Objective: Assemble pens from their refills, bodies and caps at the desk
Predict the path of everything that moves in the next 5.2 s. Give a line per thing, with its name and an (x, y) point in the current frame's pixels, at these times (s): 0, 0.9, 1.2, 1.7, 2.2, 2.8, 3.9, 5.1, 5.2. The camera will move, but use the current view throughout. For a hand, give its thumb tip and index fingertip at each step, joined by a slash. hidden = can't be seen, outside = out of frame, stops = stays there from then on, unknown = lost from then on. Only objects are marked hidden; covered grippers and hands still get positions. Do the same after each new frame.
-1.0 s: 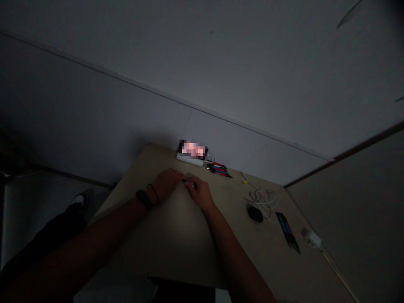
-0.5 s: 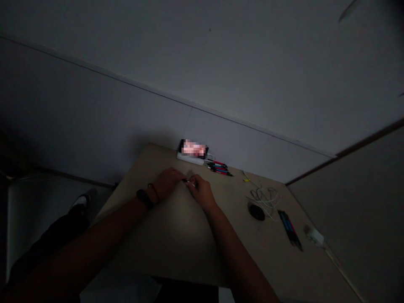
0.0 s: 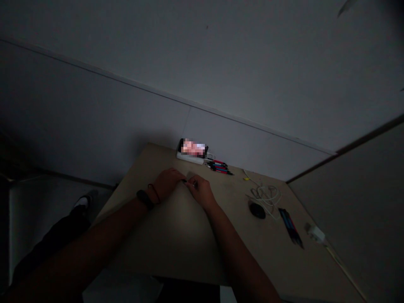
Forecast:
left hand: (181, 181)/(186, 182) (181, 180)/(185, 180) (181, 180)/(185, 179) (180, 179)/(185, 178) (181, 178)/(185, 177) (178, 176)/(183, 175) (178, 176)/(182, 173) (184, 176)/(186, 174) (184, 175)/(186, 174)
right hand: (187, 183)/(188, 186) (187, 181)/(186, 187) (186, 183)/(188, 183) (186, 183)/(187, 182) (185, 182)/(187, 182) (186, 180)/(188, 181) (189, 177)/(188, 179) (196, 170)/(198, 182) (197, 169)/(198, 181)

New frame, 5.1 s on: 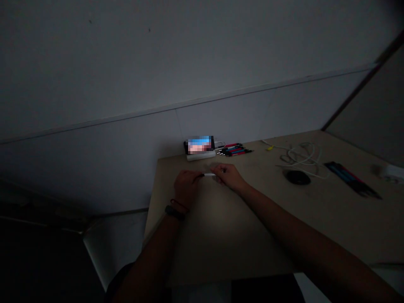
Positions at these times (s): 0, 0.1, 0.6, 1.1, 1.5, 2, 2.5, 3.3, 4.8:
black and white pen: (206, 175) (206, 174) (209, 171) (210, 170) (218, 173) (216, 177) (213, 182) (213, 183) (216, 176)
left hand: (201, 177)/(203, 175) (201, 177)/(202, 174) (202, 178)/(204, 174) (202, 178)/(203, 174) (216, 188)/(217, 180) (215, 186)/(218, 178) (215, 186)/(218, 176) (214, 186)/(218, 178) (215, 184)/(214, 176)
right hand: (209, 168)/(217, 177) (209, 166)/(217, 176) (218, 160)/(218, 166) (218, 160)/(221, 168) (221, 160)/(225, 159) (217, 163)/(220, 158) (212, 168)/(214, 164) (211, 169)/(213, 165) (221, 162)/(227, 159)

